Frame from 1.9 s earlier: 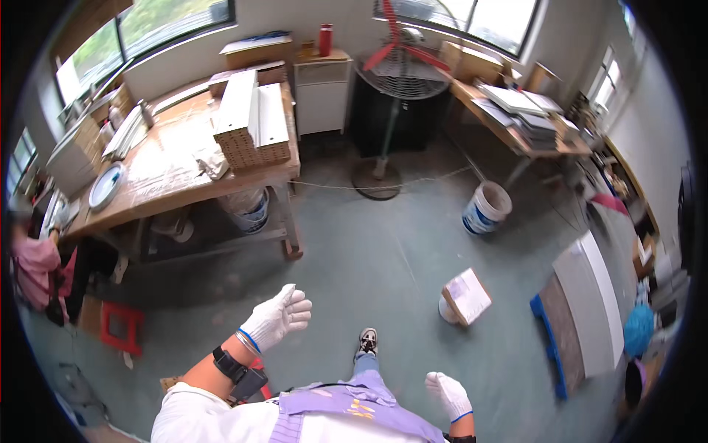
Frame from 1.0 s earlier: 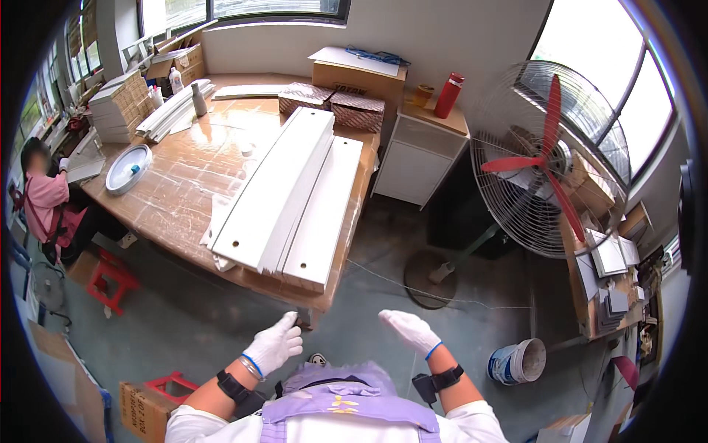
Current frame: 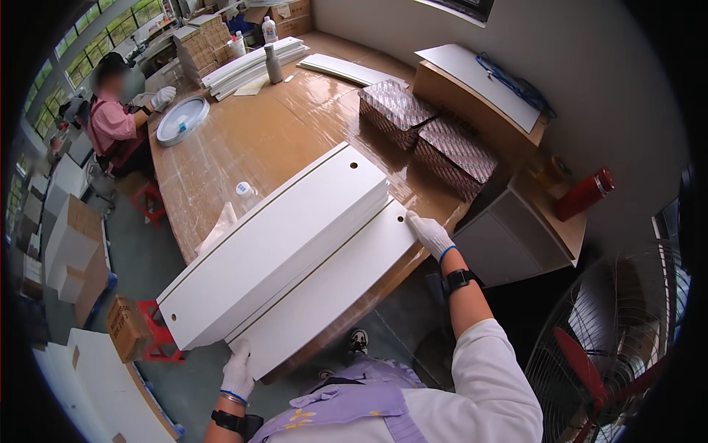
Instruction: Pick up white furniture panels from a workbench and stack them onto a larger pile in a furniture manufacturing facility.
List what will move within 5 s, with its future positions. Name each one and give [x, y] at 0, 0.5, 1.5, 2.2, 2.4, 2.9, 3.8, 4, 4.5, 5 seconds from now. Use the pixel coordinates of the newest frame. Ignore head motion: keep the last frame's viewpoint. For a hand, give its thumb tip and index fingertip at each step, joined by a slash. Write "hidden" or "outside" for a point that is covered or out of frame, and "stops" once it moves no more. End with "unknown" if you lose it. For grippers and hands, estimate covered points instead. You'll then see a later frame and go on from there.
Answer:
stack of white panels: [329, 290] [318, 331] [311, 325] [314, 327] [311, 329] [305, 336] [241, 425] outside [137, 421] [89, 395]
left hand: [243, 342]/[248, 340] [227, 370]/[230, 365] [241, 371]/[253, 360] [245, 369]/[257, 360] [244, 371]/[252, 364] [240, 373]/[254, 365] outside/[208, 441] outside outside [108, 438]/[112, 434]
right hand: [410, 213]/[412, 226] [413, 273]/[414, 278] [429, 263]/[396, 269] [416, 253]/[408, 258] [418, 260]/[408, 263] [411, 281]/[388, 278] [315, 405]/[296, 382] [236, 403]/[228, 391] [131, 359]/[135, 363] [83, 336]/[89, 345]

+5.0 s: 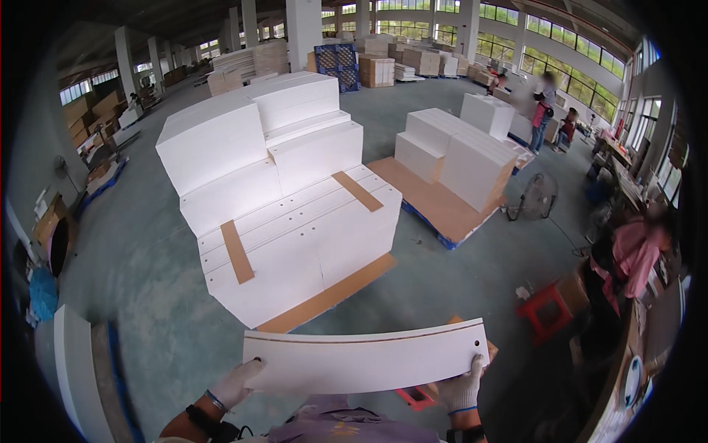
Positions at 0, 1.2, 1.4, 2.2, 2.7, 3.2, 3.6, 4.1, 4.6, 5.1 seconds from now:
stack of white panels: [365, 362] [337, 149] [329, 134] [312, 123] [309, 124] [307, 119] [303, 119] stops
left hand: [257, 363]/[269, 362] [286, 151]/[287, 162] [282, 138]/[284, 149] [269, 128]/[270, 136] [264, 127]/[265, 135] [297, 137]/[282, 129] [291, 139]/[277, 133] [288, 137]/[274, 129] [289, 136]/[274, 128] [286, 125]/[275, 129]
right hand: [483, 357]/[456, 347] [393, 129]/[382, 142] [381, 118]/[374, 130] [356, 105]/[354, 117] [342, 109]/[338, 119] [338, 111]/[335, 123] [335, 111]/[333, 125] stops

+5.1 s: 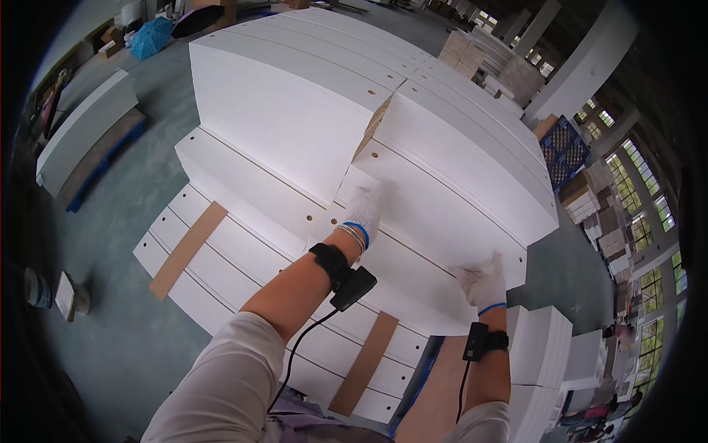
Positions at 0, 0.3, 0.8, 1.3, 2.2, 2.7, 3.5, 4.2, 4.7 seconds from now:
stack of white panels: [442, 210] [448, 211] [457, 220] [453, 218] [452, 212] [449, 211] [450, 220] stops
left hand: [398, 204]/[386, 183] [398, 156]/[389, 162] [356, 230]/[342, 201] [359, 241]/[347, 210] [369, 243]/[355, 213] [369, 245]/[355, 213] [364, 239]/[353, 208] [365, 341]/[370, 329] outside
right hand: [500, 250]/[469, 259] [503, 238]/[475, 243] [504, 295]/[498, 291] [494, 287]/[492, 283] [524, 276]/[510, 269] [520, 276]/[509, 267] [447, 404]/[426, 399] outside [108, 435]/[114, 428]

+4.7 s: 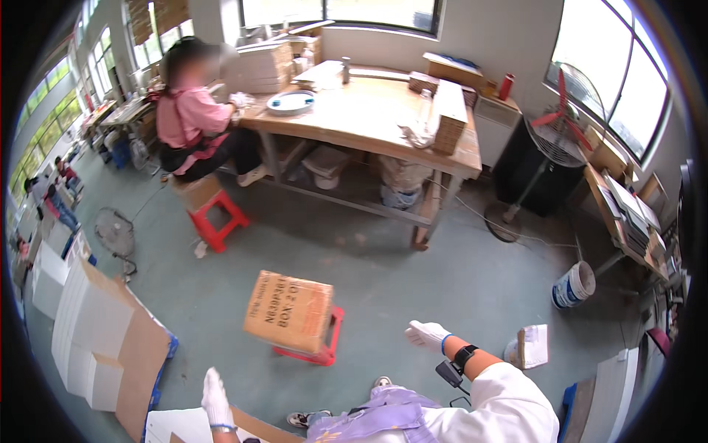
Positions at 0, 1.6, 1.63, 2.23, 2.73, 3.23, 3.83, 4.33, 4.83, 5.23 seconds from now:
stack of white panels: [450, 105] [454, 101] [454, 100] [447, 108] [448, 123] [438, 128] [468, 169] [511, 251] [484, 381] outside
left hand: [208, 372]/[210, 371] [440, 124]/[439, 133] [440, 124]/[438, 132] [441, 126]/[435, 133] [430, 136]/[425, 142] [433, 124]/[426, 137] [479, 188]/[466, 198] [545, 308]/[534, 317] [535, 415]/[519, 417] outside
right hand: [410, 324]/[405, 336] [472, 100]/[467, 106] [468, 95]/[464, 100] [452, 83]/[452, 99] [463, 103]/[459, 111] [463, 94]/[453, 101] [469, 106]/[458, 111] [464, 179]/[441, 176] [362, 307]/[354, 323] [290, 422]/[293, 426]

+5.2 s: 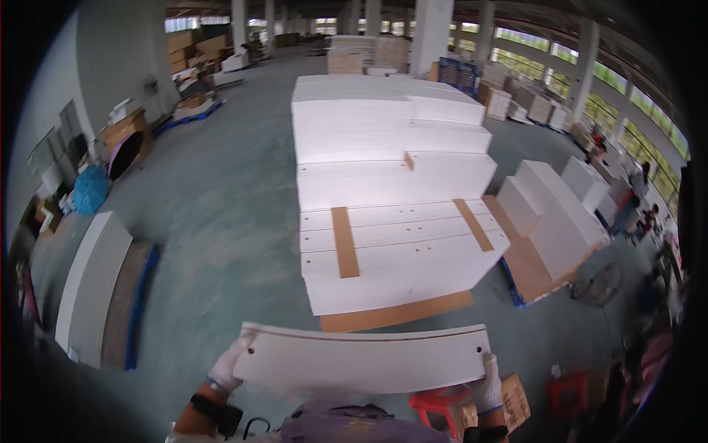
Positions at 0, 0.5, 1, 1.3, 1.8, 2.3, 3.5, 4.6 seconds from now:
stack of white panels: [363, 359] [418, 270] [462, 233] [464, 211] [472, 183] [474, 141] [457, 123] [445, 120]
left hand: [246, 338]/[260, 337] [340, 250]/[342, 243] [395, 223]/[394, 232] [404, 198]/[399, 202] [420, 167]/[416, 172] [433, 125]/[429, 131] [414, 109]/[401, 126] [436, 130]/[411, 126]
right hand: [493, 358]/[478, 353] [521, 280]/[513, 279] [533, 224]/[522, 230] [534, 207]/[523, 212] [532, 181]/[522, 186] [523, 142]/[514, 145] [501, 120]/[494, 125] [493, 119]/[487, 127]

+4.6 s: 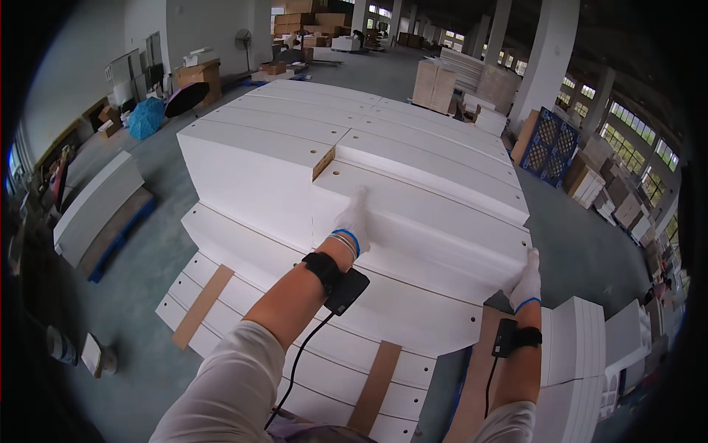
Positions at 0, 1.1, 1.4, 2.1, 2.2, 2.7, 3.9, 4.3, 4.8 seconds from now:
left hand: [384, 231]/[358, 203] [377, 238]/[365, 191] [367, 219]/[358, 214] [341, 287]/[335, 271] [345, 283]/[338, 272] stops
right hand: [533, 248]/[518, 254] [536, 263]/[516, 268] [519, 267]/[517, 270] [507, 281]/[504, 278] [506, 280]/[501, 282] [535, 277]/[528, 265] [540, 254]/[523, 247] [539, 236]/[521, 234] [547, 243]/[527, 238]

